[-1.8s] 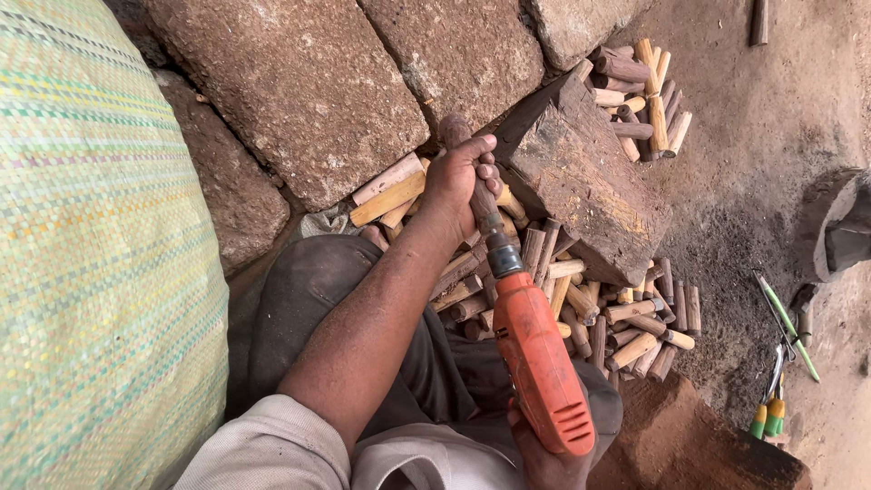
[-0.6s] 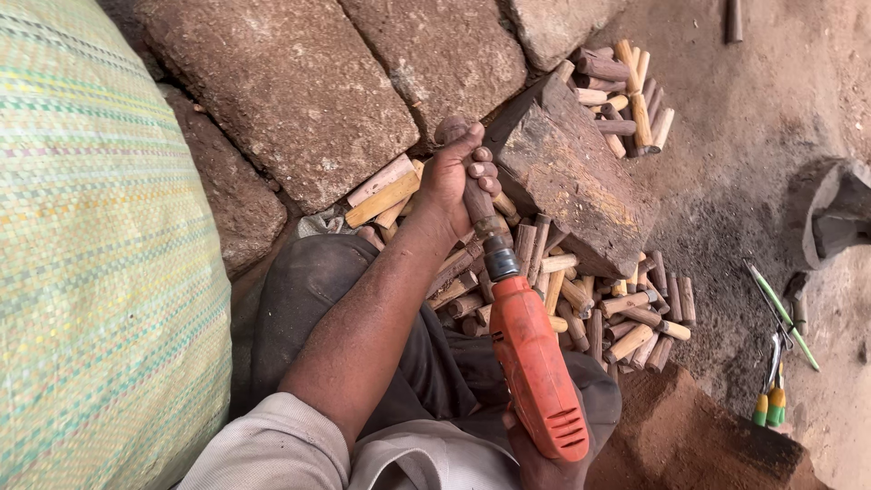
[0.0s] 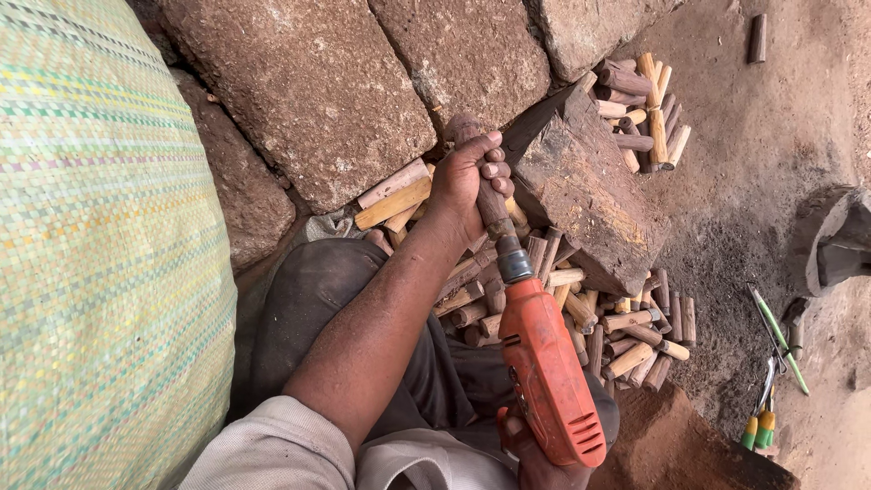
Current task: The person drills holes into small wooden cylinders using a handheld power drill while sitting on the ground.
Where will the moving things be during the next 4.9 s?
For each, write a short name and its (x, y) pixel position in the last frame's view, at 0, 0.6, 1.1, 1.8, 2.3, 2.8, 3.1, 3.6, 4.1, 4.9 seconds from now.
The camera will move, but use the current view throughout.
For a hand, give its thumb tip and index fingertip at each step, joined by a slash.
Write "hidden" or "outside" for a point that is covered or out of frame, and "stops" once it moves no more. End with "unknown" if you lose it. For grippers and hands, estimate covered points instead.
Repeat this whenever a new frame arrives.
orange power drill: (547, 367) (541, 361) (549, 362) (561, 426) outside outside outside outside outside (608, 470)
dark brown wooden cylinder handle: (485, 177) (480, 179) (473, 175) (473, 171) (451, 179) (429, 249) (370, 215) (368, 250) (348, 270) (382, 333)
left hand: (493, 136)/(487, 143) (489, 137)/(484, 143) (488, 136)/(482, 140) (474, 128)/(480, 137) (472, 173)/(471, 143) (446, 255)/(446, 235) (387, 225)/(382, 206) (382, 250)/(373, 226) (364, 270)/(345, 251) (398, 341)/(382, 314)
right hand: (514, 419)/(539, 386) (512, 414)/(535, 377) (518, 428)/(537, 385) (532, 482)/(558, 433) outside outside outside outside/(598, 489) outside/(601, 473) (586, 464)/(582, 448)

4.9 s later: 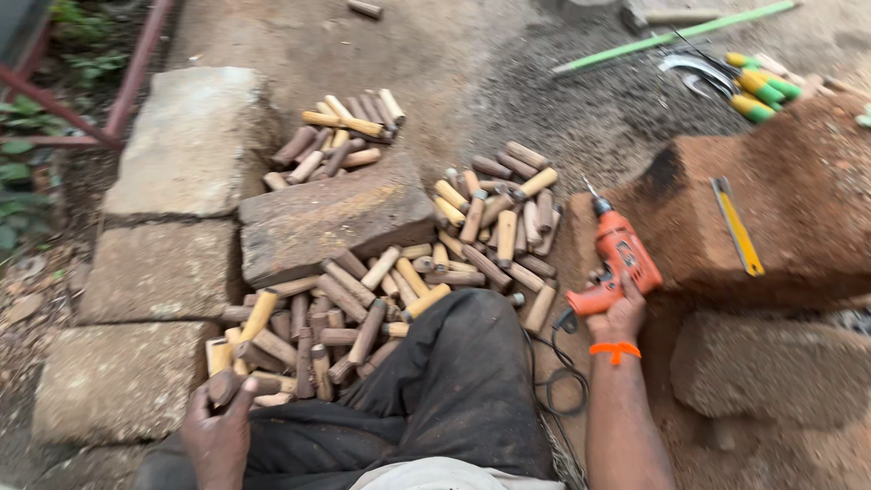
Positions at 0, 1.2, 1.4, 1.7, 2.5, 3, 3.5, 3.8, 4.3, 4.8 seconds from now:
dark brown wooden cylinder handle: (238, 388) (425, 328) (420, 323) (403, 358) (361, 382) (334, 413) (346, 437) (351, 422) (391, 397) (407, 410)
left hand: (248, 382)/(232, 380) (372, 342)/(376, 327) (379, 347)/(380, 339) (341, 369)/(354, 331) (345, 395)/(358, 354) (344, 401)/(353, 405) (378, 437)/(363, 453) (383, 430)/(368, 440) (428, 408)/(405, 377) (428, 420)/(410, 420)
right hand: (624, 270)/(615, 264) (417, 341)/(416, 303) (406, 337)/(405, 302) (389, 380)/(394, 333) (363, 415)/(362, 368) (361, 407)/(365, 380) (345, 440)/(348, 406) (364, 441)/(359, 416) (463, 398)/(424, 353) (410, 407)/(399, 386)

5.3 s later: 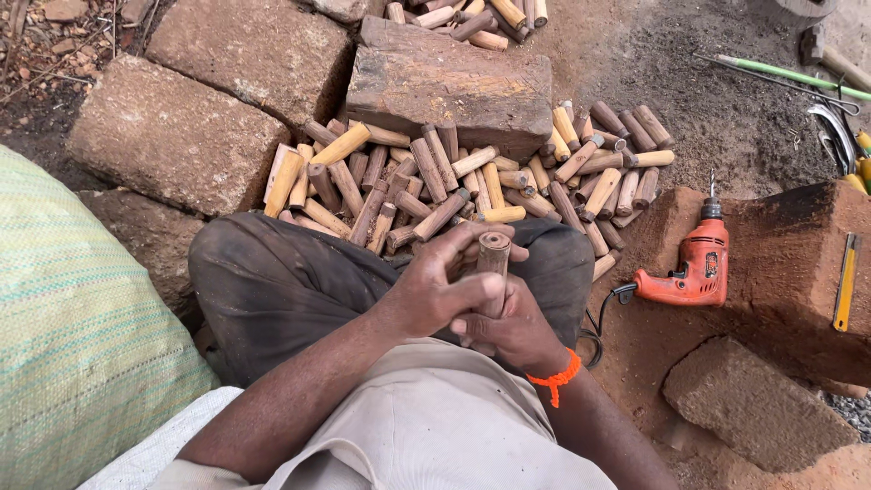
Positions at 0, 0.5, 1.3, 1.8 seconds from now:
dark brown wooden cylinder handle: (490, 283) (491, 289) (496, 220) (445, 58)
left hand: (500, 286)/(507, 241) (458, 225)/(484, 221) (430, 193)/(437, 181) (396, 182)/(398, 173)
right hand: (457, 324)/(459, 299) (513, 313)/(462, 272) (517, 236)/(544, 196) (452, 83)/(485, 24)

